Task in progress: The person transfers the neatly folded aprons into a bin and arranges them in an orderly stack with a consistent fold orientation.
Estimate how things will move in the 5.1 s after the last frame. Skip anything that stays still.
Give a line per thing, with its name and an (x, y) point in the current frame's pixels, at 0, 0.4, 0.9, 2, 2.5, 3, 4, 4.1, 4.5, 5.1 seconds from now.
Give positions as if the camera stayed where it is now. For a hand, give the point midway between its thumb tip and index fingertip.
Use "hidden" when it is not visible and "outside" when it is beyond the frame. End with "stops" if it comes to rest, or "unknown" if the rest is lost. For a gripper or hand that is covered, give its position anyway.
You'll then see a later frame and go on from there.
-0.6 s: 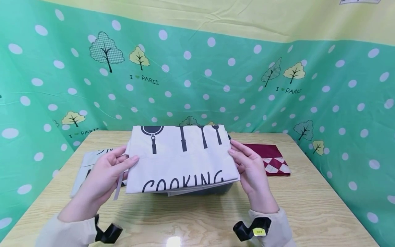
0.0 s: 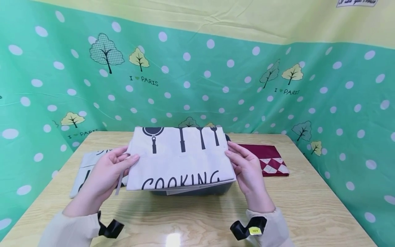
white COOKING-print apron: (181, 158) (180, 156) (184, 153) (187, 143) (188, 143) (187, 162) stops
left hand: (135, 151) (136, 149) (141, 144) (147, 131) (148, 130) (144, 138) (156, 140) (157, 141) (167, 147) (179, 159)
right hand: (226, 147) (226, 146) (228, 145) (232, 141) (231, 140) (229, 146) (239, 143) (241, 142) (249, 145) (254, 149)

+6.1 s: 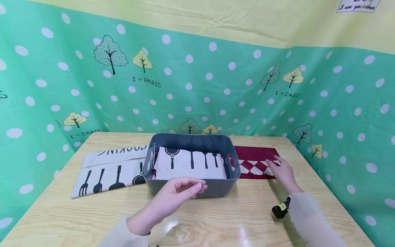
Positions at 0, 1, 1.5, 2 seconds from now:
left hand: (201, 187) (222, 200) (227, 205) (229, 206)
right hand: (271, 158) (281, 164) (281, 168) (281, 169)

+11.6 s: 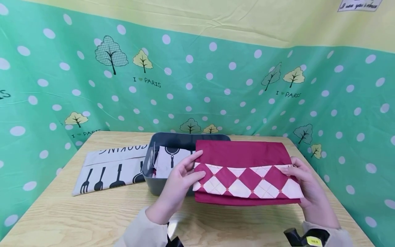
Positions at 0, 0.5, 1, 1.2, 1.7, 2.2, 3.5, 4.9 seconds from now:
red argyle apron: (246, 172) (235, 167) (224, 166) (222, 164) (213, 158) (206, 154) (195, 148) (192, 163)
left hand: (201, 162) (192, 157) (183, 155) (179, 153) (171, 148) (165, 143) (160, 135) (152, 143)
right hand: (286, 167) (276, 163) (266, 163) (262, 161) (252, 155) (244, 151) (231, 145) (230, 149)

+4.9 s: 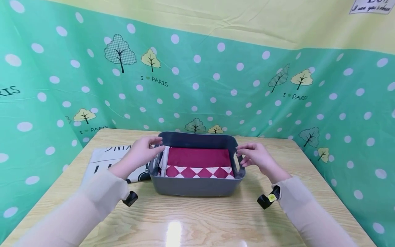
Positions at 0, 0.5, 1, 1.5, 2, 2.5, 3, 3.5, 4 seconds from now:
left hand: (159, 142) (153, 138) (153, 140) (154, 151) (148, 157) (132, 163) (121, 165) (114, 163) (111, 163)
right hand: (236, 150) (232, 148) (222, 149) (209, 159) (199, 165) (191, 174) (182, 183) (175, 190) (171, 197)

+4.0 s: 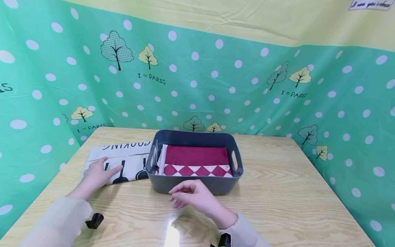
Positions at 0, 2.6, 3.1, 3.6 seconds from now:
white COOKING-print apron: (116, 163) hidden (110, 190) (109, 197)
right hand: (168, 196) (161, 202) (156, 201) (149, 203)

